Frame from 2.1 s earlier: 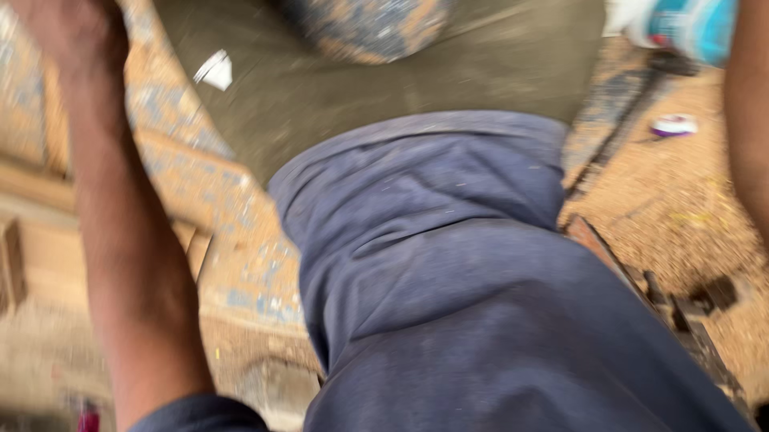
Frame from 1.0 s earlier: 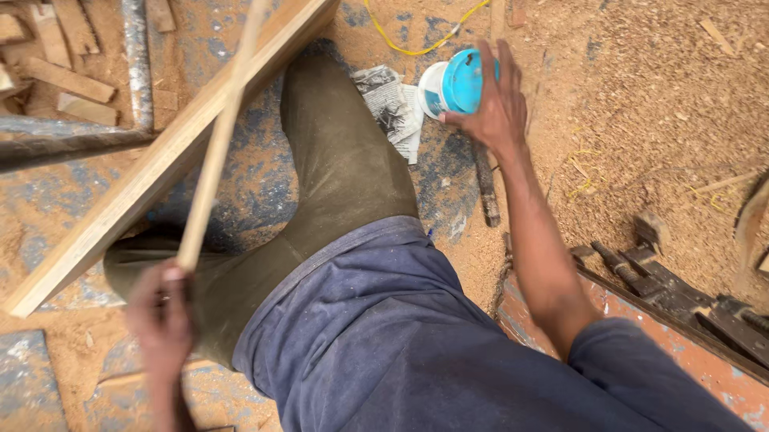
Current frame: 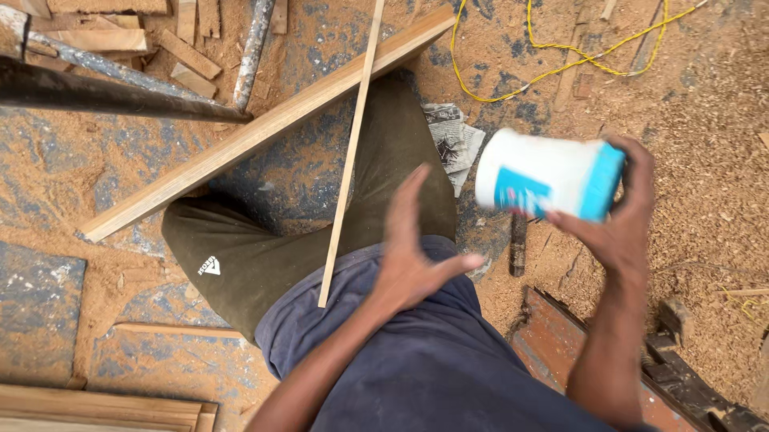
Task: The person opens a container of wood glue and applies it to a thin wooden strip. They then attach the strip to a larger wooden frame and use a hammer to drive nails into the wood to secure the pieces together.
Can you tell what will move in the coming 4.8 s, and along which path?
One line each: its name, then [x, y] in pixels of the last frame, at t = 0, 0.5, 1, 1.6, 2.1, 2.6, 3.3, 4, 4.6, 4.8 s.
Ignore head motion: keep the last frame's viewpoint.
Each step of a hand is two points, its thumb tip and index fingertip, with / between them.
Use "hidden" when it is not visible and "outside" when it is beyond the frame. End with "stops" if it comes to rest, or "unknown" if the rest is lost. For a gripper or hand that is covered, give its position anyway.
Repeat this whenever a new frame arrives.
white glue container: [538, 175] [535, 226] [532, 219] [523, 208] [515, 189] [506, 193] [514, 233] [502, 214] [490, 234] [470, 263]
blue container lid: [603, 182] [593, 235] [591, 224] [585, 216] [575, 186] [572, 186] [571, 225] [544, 202] [534, 242] [502, 307]
left hand: [474, 260]/[420, 174] [495, 194]/[515, 193] [491, 184]/[512, 191] [477, 179]/[499, 176] [485, 186]/[479, 155] [461, 170]/[479, 153] [511, 283]/[475, 187] [493, 240]/[500, 176] [491, 277]/[498, 199] [477, 316]/[517, 241]
right hand: [547, 210]/[610, 141] [599, 231]/[600, 195] [586, 227]/[601, 183] [573, 220]/[589, 173] [575, 163]/[581, 147] [557, 177]/[575, 147] [542, 222]/[559, 183] [513, 213]/[540, 167] [495, 282]/[537, 198] [488, 354]/[490, 281]

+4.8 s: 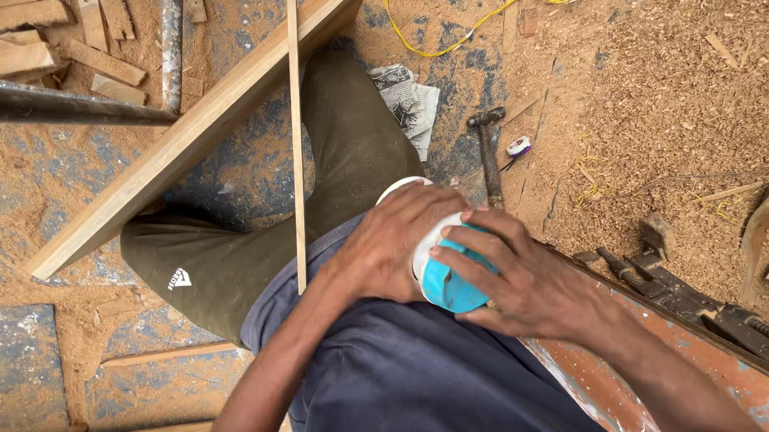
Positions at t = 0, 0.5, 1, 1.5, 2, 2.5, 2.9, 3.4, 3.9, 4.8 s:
white glue container: [423, 234] [428, 253] [436, 265] [442, 266] [404, 225] [415, 245] [445, 249] [441, 251] [388, 337] [379, 362]
blue container lid: [459, 271] [473, 299] [477, 322] [479, 324] [429, 221] [472, 275] [491, 302] [497, 292] [450, 377] [412, 428]
left hand: [443, 285]/[463, 202] [444, 281]/[460, 239] [455, 281]/[470, 265] [460, 287]/[476, 262] [443, 264]/[407, 174] [471, 312]/[466, 220] [479, 322]/[496, 250] [491, 330]/[494, 239] [399, 324]/[439, 270] [440, 300]/[426, 291]
right hand: [461, 320]/[443, 248] [459, 346]/[479, 255] [463, 345]/[490, 292] [465, 343]/[493, 294] [407, 246]/[417, 175] [469, 315]/[477, 225] [481, 320]/[506, 270] [483, 313]/[506, 248] [459, 381]/[439, 319] outside/[401, 389]

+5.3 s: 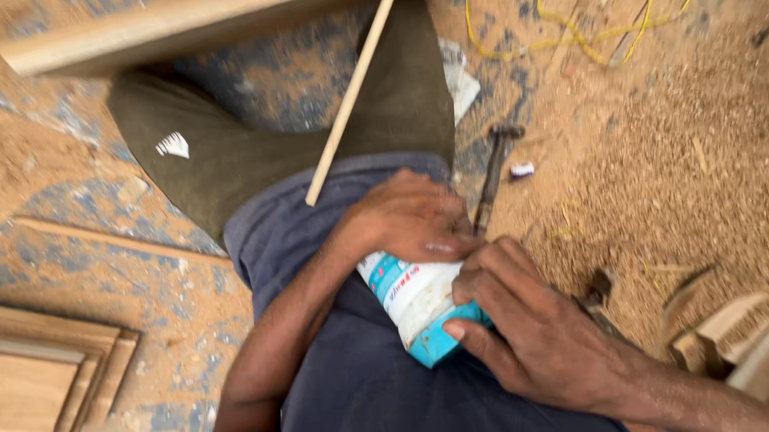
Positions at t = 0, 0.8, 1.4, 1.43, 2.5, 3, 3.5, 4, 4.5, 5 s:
white glue container: [411, 286] [390, 269] [407, 278] [407, 277] [381, 200] [455, 148] [543, 49] [546, 59] stops
blue container lid: [447, 335] [440, 311] [478, 335] [477, 333] hidden hidden hidden [425, 217] stops
thin wooden strip: [364, 66] [364, 66] [364, 66] [364, 66] [364, 66] [364, 66] [356, 18] [456, 44] [464, 78] [405, 79]
left hand: [472, 251]/[460, 241] [442, 235]/[462, 231] [474, 238]/[439, 239] [471, 239]/[440, 238] [361, 155]/[378, 159] [436, 108]/[441, 126] [323, 90]/[320, 96] [429, 95]/[433, 95] [431, 133]/[432, 133] [342, 164]/[355, 161]
right hand: [450, 331]/[458, 299] [432, 327]/[432, 278] [472, 340]/[468, 304] [475, 339]/[471, 304] [459, 164]/[466, 157] [440, 237]/[489, 116] [511, 85]/[571, 34] [512, 80]/[555, 65] [537, 67]/[527, 84] [507, 161]/[473, 125]

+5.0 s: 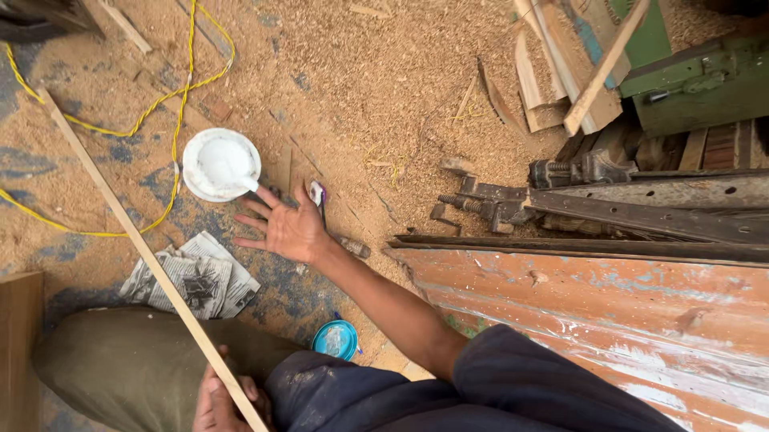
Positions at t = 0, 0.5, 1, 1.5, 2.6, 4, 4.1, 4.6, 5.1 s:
thin wooden strip: [154, 264] [178, 285] [201, 308] [176, 313] [162, 321] [119, 293] [118, 295] [113, 301] [110, 311]
left hand: [214, 383]/[222, 352] [235, 407]/[236, 370] [253, 403]/[235, 370] [230, 408]/[211, 368] [211, 412]/[195, 369] [187, 364]/[162, 326] [187, 365]/[162, 326] [198, 368]/[169, 329] [197, 367]/[169, 328]
right hand: [305, 176]/[250, 187] [273, 186]/[195, 220] [234, 130]/[164, 155] [135, 69]/[100, 93] [133, 173]/[120, 154] [196, 220]/[98, 207] [214, 221]/[119, 233] [192, 295]/[123, 227] [239, 278]/[154, 287]

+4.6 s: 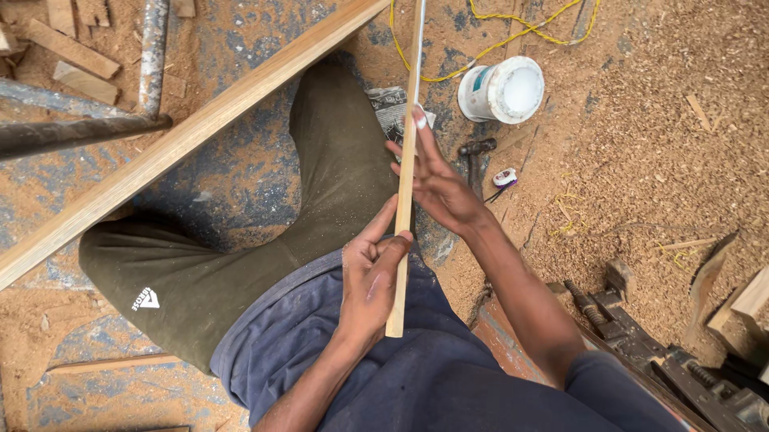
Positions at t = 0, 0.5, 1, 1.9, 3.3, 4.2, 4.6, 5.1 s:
thin wooden strip: [408, 150] [406, 154] [409, 153] [392, 151] [376, 131] [383, 145] [385, 147] [393, 147]
left hand: [407, 241]/[400, 198] [410, 239]/[402, 197] [414, 236]/[407, 195] [376, 234]/[376, 200] [342, 252]/[343, 224] [360, 246]/[360, 212] [367, 237]/[369, 204] [374, 243]/[377, 207]
right hand: [415, 190]/[417, 110] [452, 209]/[424, 164] [452, 202]/[421, 166] [454, 103]/[449, 58] [443, 39]/[425, 3] [418, 84]/[425, 32] [421, 156]/[402, 130] [425, 103]/[417, 52]

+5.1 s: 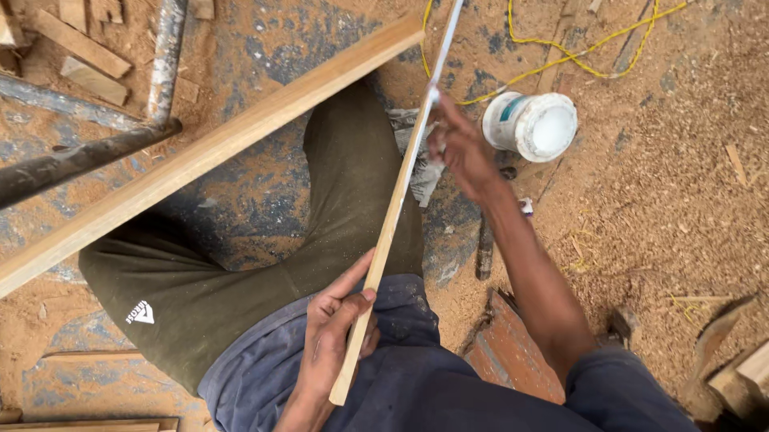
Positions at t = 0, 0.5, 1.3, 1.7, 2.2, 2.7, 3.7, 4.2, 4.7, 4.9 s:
thin wooden strip: [399, 194] [410, 203] [404, 221] [401, 220] [417, 218] [414, 218] [417, 219] [411, 219] [415, 218] [420, 218]
left hand: [369, 296]/[376, 253] [354, 351]/[374, 311] [361, 360]/[383, 319] [363, 360]/[384, 320] [384, 358]/[399, 317] [386, 359]/[398, 314] [389, 362]/[403, 315] [385, 362]/[398, 315] [380, 363]/[393, 319] [379, 366]/[393, 322]
right hand: [437, 141]/[433, 87] [418, 185]/[434, 112] [435, 204]/[425, 165] [432, 192]/[421, 142] [418, 246]/[430, 173] [424, 259]/[428, 202] [436, 241]/[419, 202] [446, 234]/[430, 203] [536, 178]/[550, 125] [550, 163]/[541, 115]

